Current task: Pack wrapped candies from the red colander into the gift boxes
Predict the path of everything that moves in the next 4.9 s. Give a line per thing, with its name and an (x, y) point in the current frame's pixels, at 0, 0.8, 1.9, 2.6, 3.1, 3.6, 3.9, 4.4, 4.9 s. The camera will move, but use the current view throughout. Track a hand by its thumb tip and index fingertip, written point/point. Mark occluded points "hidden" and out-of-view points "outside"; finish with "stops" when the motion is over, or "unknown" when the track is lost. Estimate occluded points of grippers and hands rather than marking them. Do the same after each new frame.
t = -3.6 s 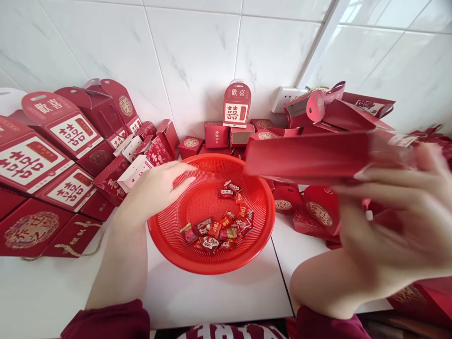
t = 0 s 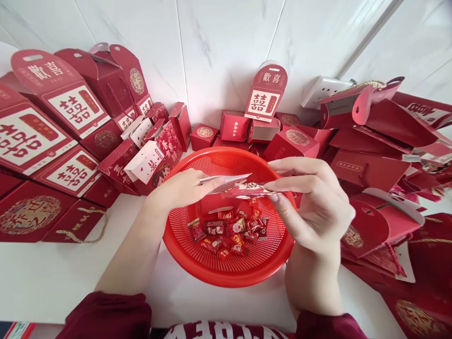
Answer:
red gift box with oval window: (223, 191) (224, 191) (225, 184) (224, 193) (224, 194) (223, 185) (228, 187) (230, 184) (230, 182)
orange-red wrapped candy: hidden hidden (226, 221) (238, 210) hidden hidden hidden hidden hidden
left hand: (221, 181)/(206, 193) (219, 171)/(198, 187) (215, 170)/(200, 193) (219, 178)/(206, 198) (217, 180)/(204, 201) (214, 168)/(194, 189) (220, 175)/(194, 189) (223, 174)/(204, 192) (222, 171)/(201, 190)
right hand: (276, 192)/(268, 189) (242, 193)/(238, 197) (226, 236)/(222, 223) (248, 220)/(234, 215) (246, 198)/(235, 186) (268, 197)/(264, 204) (247, 234)/(246, 245) unknown

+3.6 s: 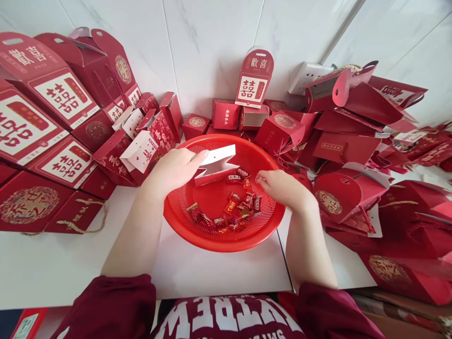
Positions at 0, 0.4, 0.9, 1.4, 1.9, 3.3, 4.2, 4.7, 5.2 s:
red gift box with oval window: (216, 167) (221, 168) (223, 165) (222, 164) (224, 168) (224, 183) (220, 171) (215, 167) (203, 144)
red and white wrapped candy: hidden hidden hidden hidden (223, 224) (239, 186) hidden hidden hidden
left hand: (207, 151)/(190, 171) (213, 157)/(189, 171) (215, 156)/(199, 175) (214, 154)/(196, 173) (222, 161)/(211, 178) (221, 170)/(206, 188) (214, 161)/(204, 173) (195, 134)/(194, 139) (180, 127)/(178, 145)
right hand: (259, 178)/(256, 185) (242, 212)/(241, 221) unknown

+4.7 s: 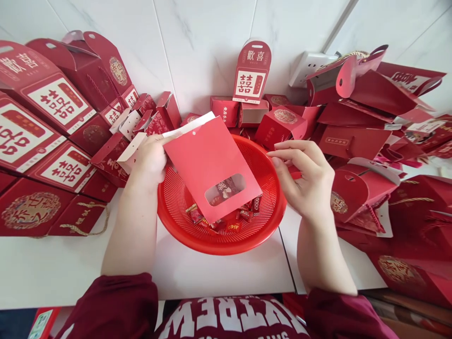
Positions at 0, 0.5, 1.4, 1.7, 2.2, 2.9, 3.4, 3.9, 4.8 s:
red gift box with oval window: (212, 168) (198, 145) (225, 184) (223, 190) (213, 196) (214, 204) (216, 209) (219, 203) (217, 193)
dark red wrapped candy: (213, 219) (213, 219) (202, 221) (200, 224) (183, 174) (190, 203) hidden hidden hidden
left hand: (188, 135)/(189, 140) (172, 128)/(172, 147) (215, 180)/(207, 190) (214, 184)/(210, 195) (202, 173)/(204, 181) (210, 178)/(207, 191) (215, 180)/(209, 193) (209, 172)/(205, 183) (209, 179)/(196, 180)
right hand: (278, 160)/(269, 157) (274, 166)/(262, 163) (214, 220)/(211, 214) (220, 215)/(214, 221) (234, 167)/(223, 159) (220, 190)/(211, 197) unknown

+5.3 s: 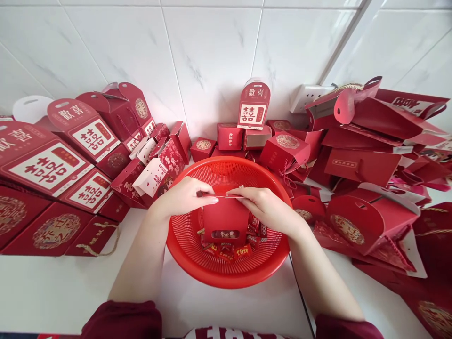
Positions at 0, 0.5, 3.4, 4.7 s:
red gift box with oval window: (226, 219) (225, 218) (112, 243) (111, 223)
left hand: (218, 199)/(215, 204) (217, 205)/(213, 201) (80, 257)/(76, 261) (114, 233)/(93, 210)
right hand: (237, 198)/(225, 198) (237, 198)/(229, 200) (292, 209)/(280, 203) (283, 209)/(271, 208)

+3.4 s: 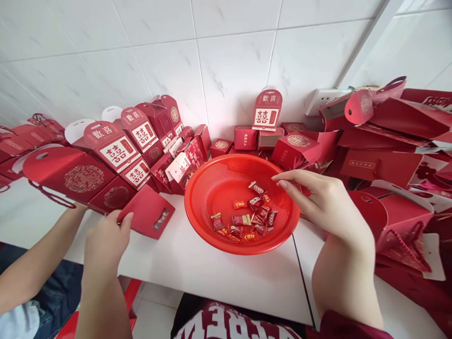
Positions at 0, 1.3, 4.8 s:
red gift box with oval window: (148, 212) (150, 195) (153, 186)
left hand: (132, 212)/(128, 217) (152, 200)/(142, 181) (233, 213)/(237, 206)
right hand: (284, 185)/(275, 181) (277, 185)/(269, 185) (306, 177)/(301, 181)

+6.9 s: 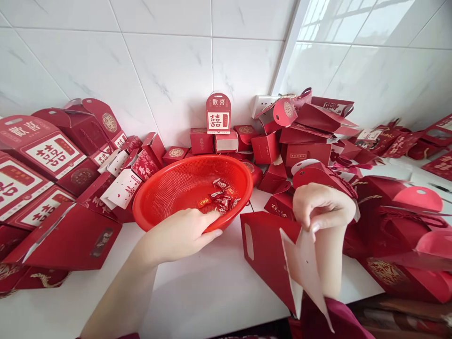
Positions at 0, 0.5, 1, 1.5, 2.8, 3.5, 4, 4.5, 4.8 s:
red gift box with oval window: (282, 259) (232, 227) (195, 203) (200, 182) (207, 185) (192, 207) (187, 206) (177, 194) (187, 201)
red plastic colander: (194, 195) (199, 211) stops
left hand: (221, 228)/(222, 224) (198, 192)/(204, 188) (192, 201)/(200, 184) (188, 183)/(183, 191) outside/(60, 119) (184, 200)/(193, 192) (181, 199)/(188, 189) (171, 190)/(182, 181) (182, 195)/(185, 198)

